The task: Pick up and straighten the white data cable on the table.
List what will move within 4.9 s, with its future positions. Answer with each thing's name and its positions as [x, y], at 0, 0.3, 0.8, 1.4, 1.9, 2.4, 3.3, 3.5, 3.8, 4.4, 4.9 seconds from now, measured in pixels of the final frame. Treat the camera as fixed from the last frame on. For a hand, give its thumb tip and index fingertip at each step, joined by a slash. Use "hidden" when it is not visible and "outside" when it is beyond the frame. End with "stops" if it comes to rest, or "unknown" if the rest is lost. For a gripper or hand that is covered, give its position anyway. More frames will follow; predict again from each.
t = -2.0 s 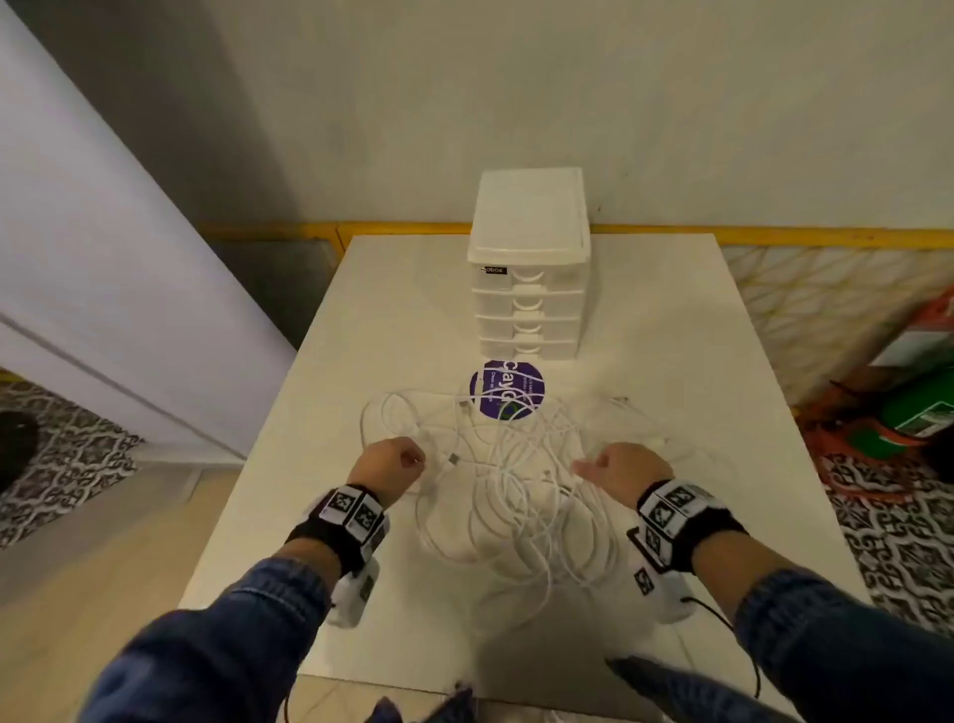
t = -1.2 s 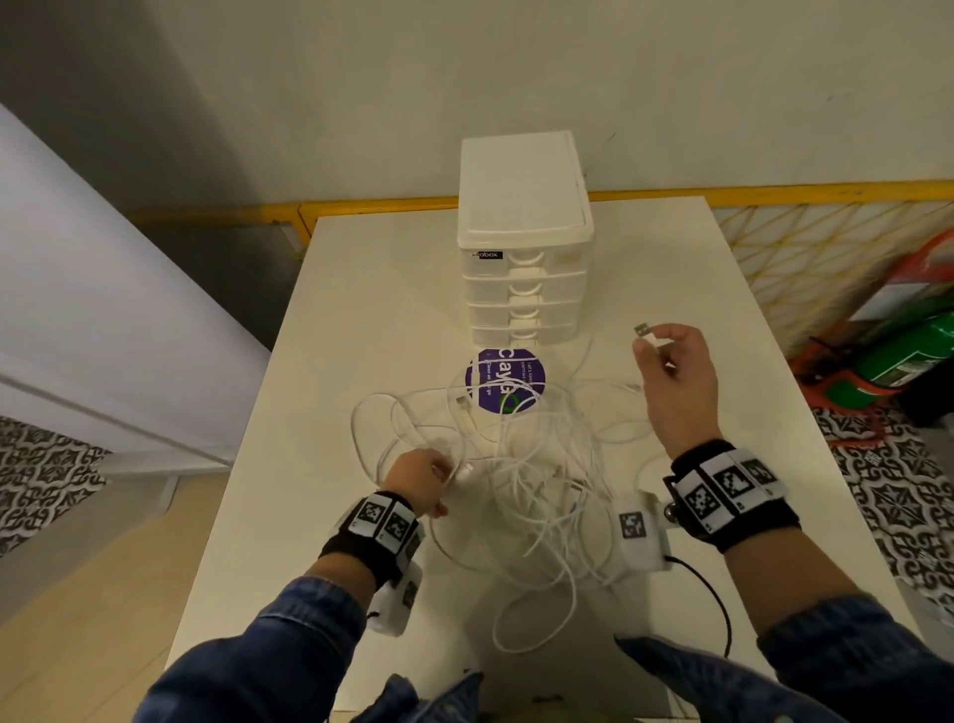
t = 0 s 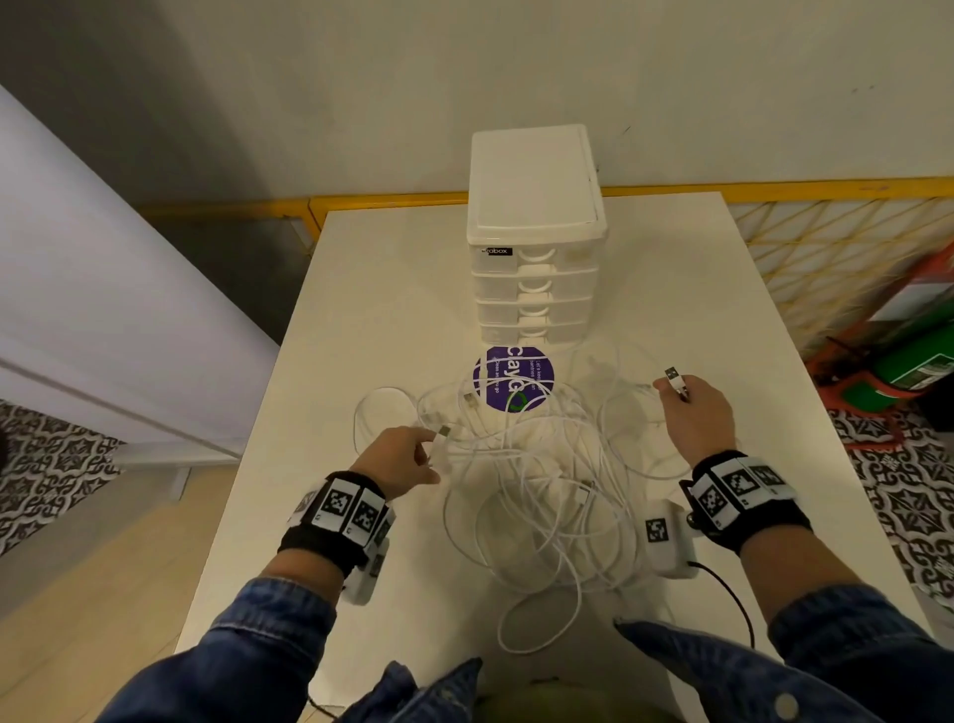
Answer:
bunch of white data cables: [534, 480] [534, 483] [528, 477] [521, 480] [527, 485] [533, 468] [562, 477] [594, 480] [619, 494] [539, 494] [520, 482]
left hand: [440, 474]/[437, 439] [430, 462]/[404, 443] [427, 469]/[423, 474] [420, 458]/[426, 452] [439, 407]/[428, 413] [489, 416]/[477, 416] [491, 282]/[501, 315] [541, 254]/[566, 268] [570, 278]/[600, 288] [545, 282]/[565, 332] [425, 302]/[437, 314]
right hand: [662, 380]/[664, 399] [626, 391]/[629, 393] [565, 499]/[599, 502] [578, 500]/[593, 502] [583, 421]/[586, 412] [626, 333]/[611, 336] [646, 298]/[626, 300] [647, 263]/[633, 274] [644, 302]/[617, 281] [536, 361]/[511, 337] [532, 397]/[512, 410]

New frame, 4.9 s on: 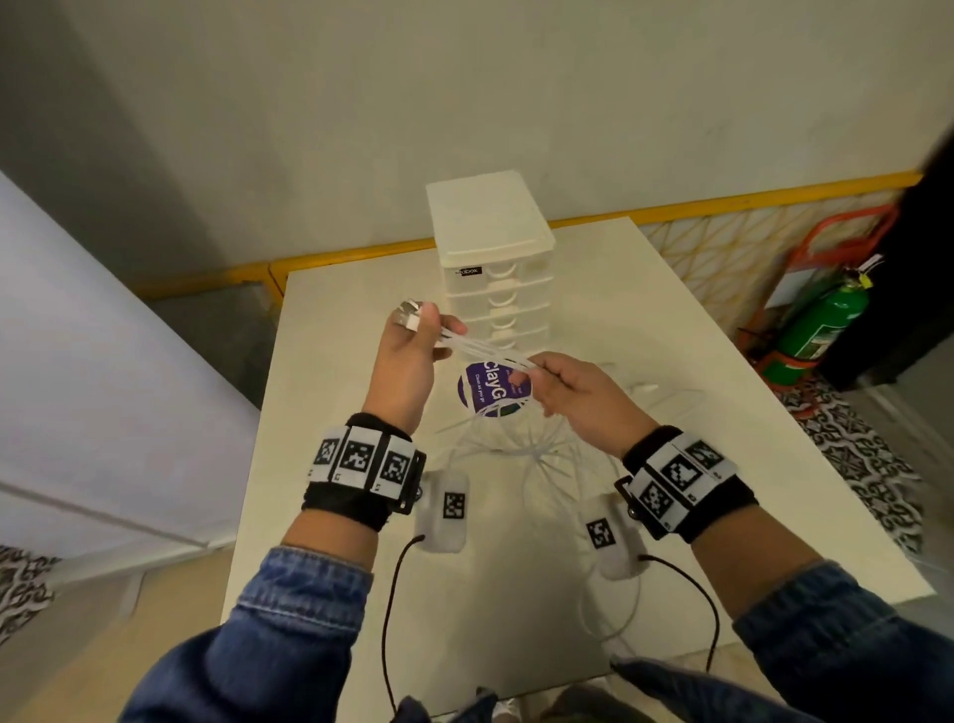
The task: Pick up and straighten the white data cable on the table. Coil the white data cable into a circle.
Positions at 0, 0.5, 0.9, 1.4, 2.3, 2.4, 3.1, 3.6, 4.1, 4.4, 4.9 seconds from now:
bunch of white data cables: [537, 440] [553, 437] [555, 426] [550, 395] [560, 368] [558, 367] [517, 388] [568, 400] [516, 372] [521, 378] [526, 367]
left hand: [431, 304]/[442, 314] [527, 364]/[530, 390] [513, 296]/[501, 339] [412, 218]/[436, 260] [456, 212]/[504, 218] [451, 207]/[496, 203] [514, 291]/[522, 277] [560, 354]/[523, 375] [399, 255]/[404, 288] [433, 271]/[434, 304] [432, 221]/[435, 259]
right hand: [531, 370]/[515, 386] [533, 366]/[526, 383] [536, 400]/[531, 352] [596, 399]/[594, 388] [549, 358]/[553, 363] [551, 358]/[554, 365] [524, 393]/[507, 396] [554, 371]/[551, 344] [621, 362]/[598, 348] [637, 367]/[629, 349] [550, 398]/[534, 389]

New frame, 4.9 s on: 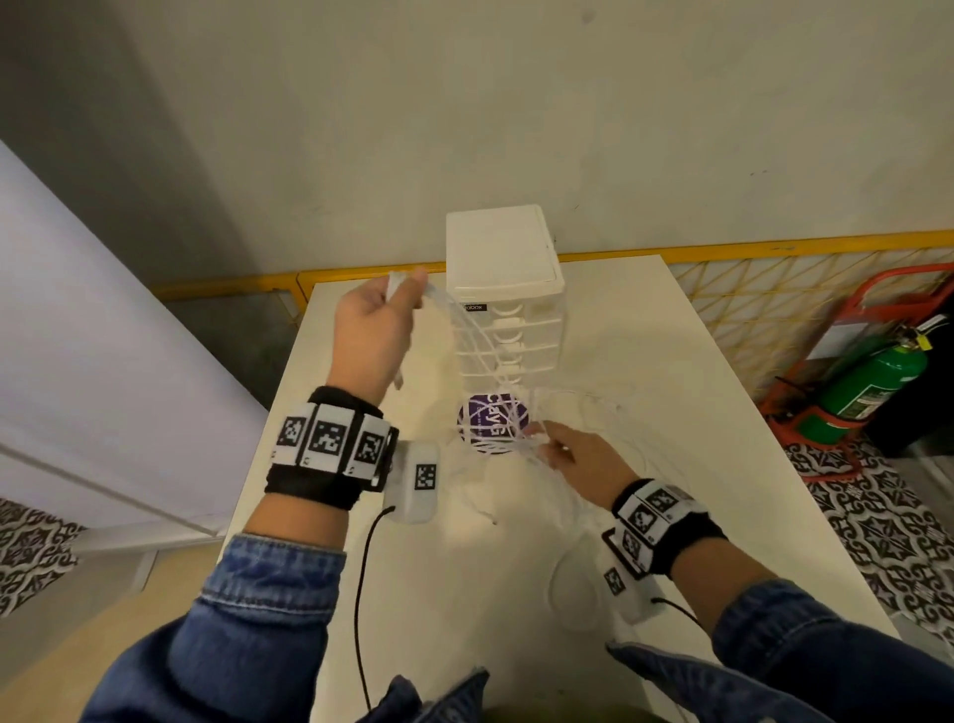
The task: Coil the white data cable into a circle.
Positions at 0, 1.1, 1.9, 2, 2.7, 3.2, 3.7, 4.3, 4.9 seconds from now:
bunch of white data cables: [510, 417] [526, 389] [492, 413] [513, 415] [518, 389] [504, 371] stops
left hand: [420, 267]/[418, 306] [512, 342]/[494, 402] [456, 299]/[453, 338] [481, 344]/[471, 378] [491, 326]/[472, 361] [390, 300]/[386, 339] [409, 298]/[410, 334] [469, 320]/[451, 354] [498, 330]/[476, 367]
right hand: [539, 447]/[525, 434] [531, 333]/[512, 332] [517, 423]/[496, 418] [531, 394]/[511, 386] [527, 394]/[542, 356] [593, 374]/[587, 370] [596, 413]/[599, 361] [600, 389]/[589, 377] [519, 384]/[517, 383]

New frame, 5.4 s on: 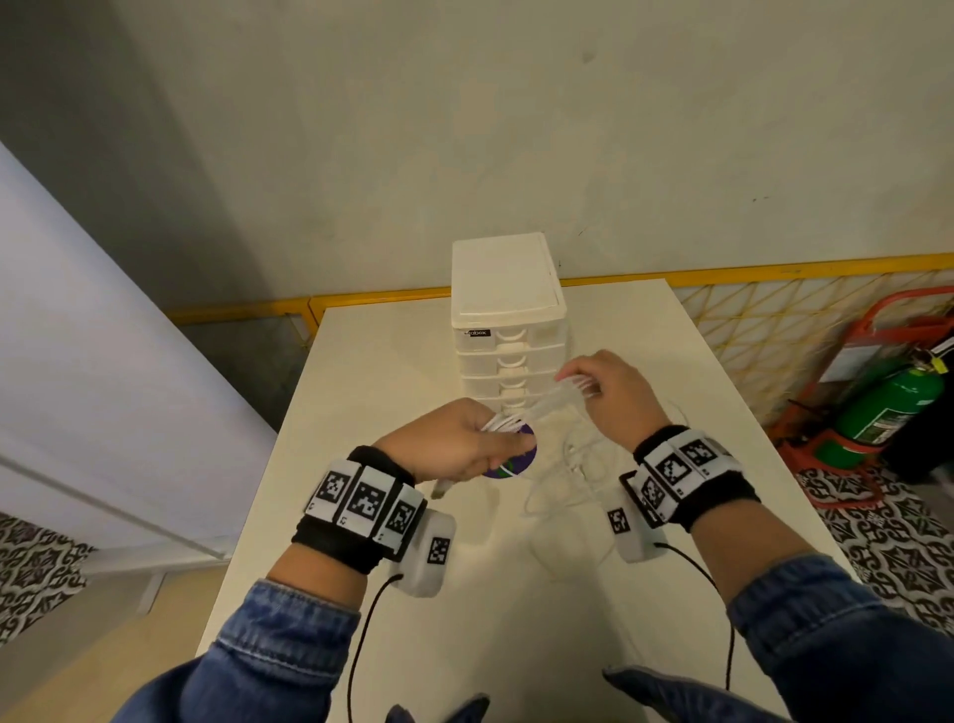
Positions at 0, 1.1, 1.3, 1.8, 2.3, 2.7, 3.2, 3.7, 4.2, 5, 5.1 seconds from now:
bunch of white data cables: [529, 410] [528, 374] [489, 339] [466, 368] [482, 380] [477, 378] [473, 371] [477, 411] [487, 404] [504, 384] [498, 375]
left hand: [536, 439]/[489, 460] [503, 287]/[527, 345] [435, 229]/[467, 246] [498, 366]/[477, 402] [506, 374]/[468, 401] [464, 349]/[429, 381] [440, 339]/[428, 372] [488, 367]/[480, 415] [520, 397]/[487, 424] [475, 310]/[495, 368] [445, 292]/[477, 343]
right hand: [589, 394]/[558, 382] [518, 403]/[513, 421] [505, 447]/[494, 449] [508, 404]/[509, 415] [525, 419]/[535, 390] [552, 436]/[542, 431] [523, 426]/[529, 408] [483, 415]/[477, 412] [515, 371]/[515, 364] [518, 416]/[513, 423] [510, 433]/[508, 422]

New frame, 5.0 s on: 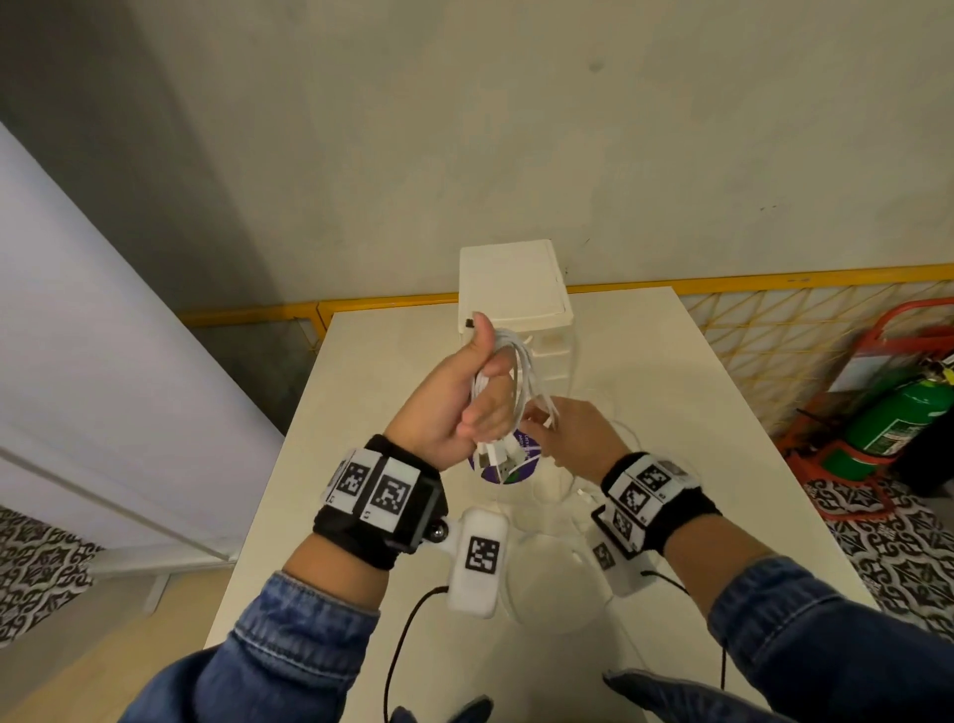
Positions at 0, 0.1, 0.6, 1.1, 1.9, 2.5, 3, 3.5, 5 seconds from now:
bunch of white data cables: [510, 391] [504, 381] [412, 345] [494, 384] [444, 353] [444, 357] [503, 435] [472, 354] [478, 369]
left hand: [483, 316]/[502, 374] [454, 299]/[485, 349] [337, 270]/[388, 298] [492, 311]/[509, 372] [375, 270]/[430, 305] [503, 338]/[474, 387] [557, 410]/[526, 462] [397, 281]/[449, 321] [406, 268]/[444, 299]
right hand: [524, 422]/[519, 429] [516, 439]/[513, 427] [519, 477]/[522, 434] [499, 402]/[508, 340] [504, 408]/[488, 410] [484, 413]/[501, 412] [528, 412]/[540, 386] [526, 425]/[515, 436] [498, 466]/[489, 468]

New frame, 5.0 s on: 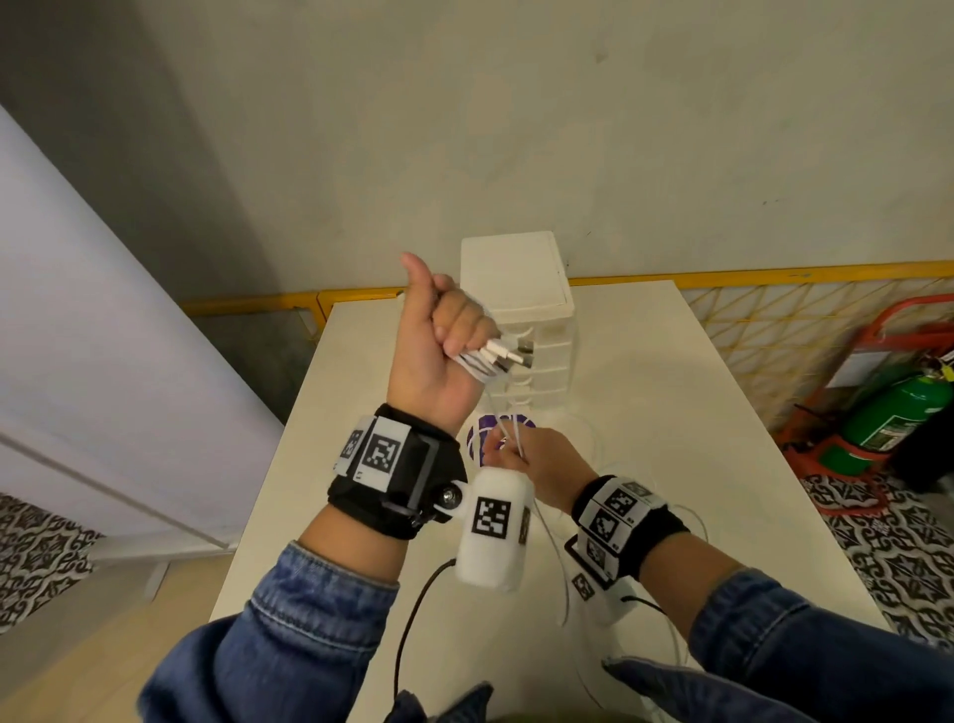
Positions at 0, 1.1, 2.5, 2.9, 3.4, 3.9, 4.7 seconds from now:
bunch of white data cables: [480, 358] [514, 410] [510, 384] [476, 362] [419, 337] [498, 389] [426, 361]
left hand: [409, 255]/[447, 286] [554, 431]/[513, 455] [544, 405]/[506, 430] [454, 286]/[465, 333] [486, 347]/[463, 367] [535, 412]/[503, 431] [458, 334]/[448, 373]
right hand: [499, 455]/[490, 457] [529, 404]/[528, 401] [544, 345]/[545, 368] [528, 423]/[518, 418] [499, 426]/[493, 438] [536, 388]/[537, 394] [549, 369]/[541, 381]

